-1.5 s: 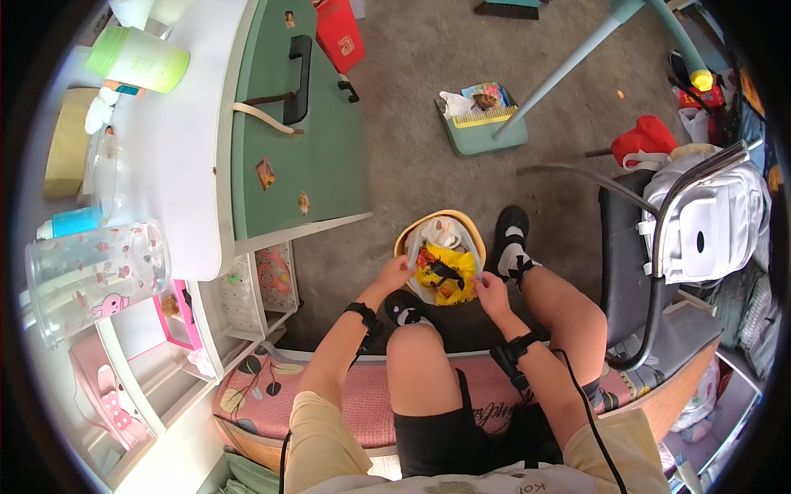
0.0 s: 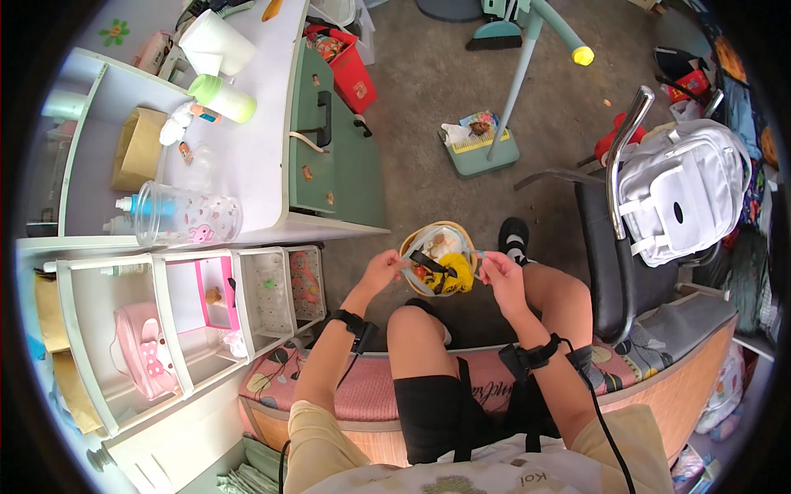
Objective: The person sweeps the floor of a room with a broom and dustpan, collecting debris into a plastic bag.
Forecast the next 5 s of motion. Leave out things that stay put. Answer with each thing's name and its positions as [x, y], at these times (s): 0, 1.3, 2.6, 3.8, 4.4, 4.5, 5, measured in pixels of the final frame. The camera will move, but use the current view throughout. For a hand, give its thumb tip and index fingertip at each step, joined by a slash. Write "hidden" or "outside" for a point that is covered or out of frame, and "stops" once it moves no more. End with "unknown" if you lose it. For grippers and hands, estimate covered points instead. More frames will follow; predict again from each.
translucent plastic trash bag: [441, 261] [449, 262] outside outside outside outside outside
green long-handled dustpan: [481, 148] [481, 148] [481, 148] [481, 148] [481, 148] [481, 148] [490, 128]
left hand: [405, 262]/[398, 267] [383, 210]/[376, 223] outside outside outside outside outside
right hand: [485, 261]/[479, 257] [544, 186]/[528, 177] unknown

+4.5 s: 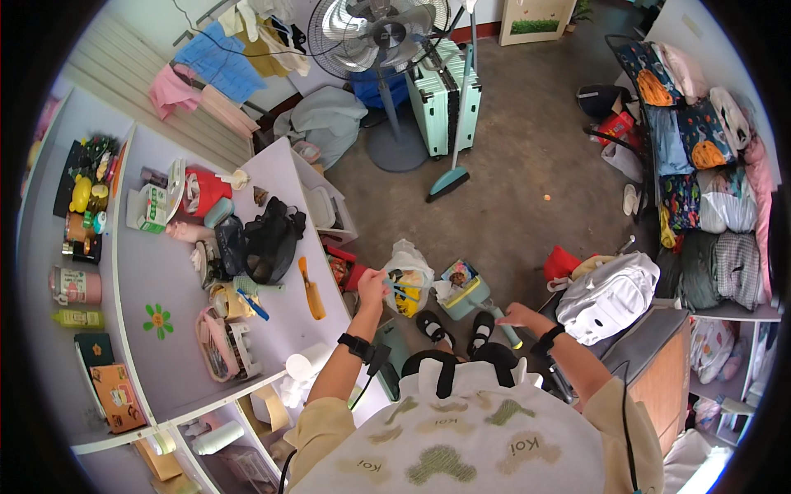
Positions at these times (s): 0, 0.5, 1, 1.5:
translucent plastic trash bag: [407, 279] [405, 255] [455, 193] [531, 99]
green long-handled dustpan: [462, 291] [465, 281] [518, 206] [569, 161]
left hand: [383, 269]/[381, 277] [382, 239]/[379, 247] [435, 164]/[432, 169] [512, 78]/[509, 79]
right hand: [497, 327]/[508, 318] [528, 284]/[533, 286] [584, 224]/[586, 227] [620, 159]/[622, 165]

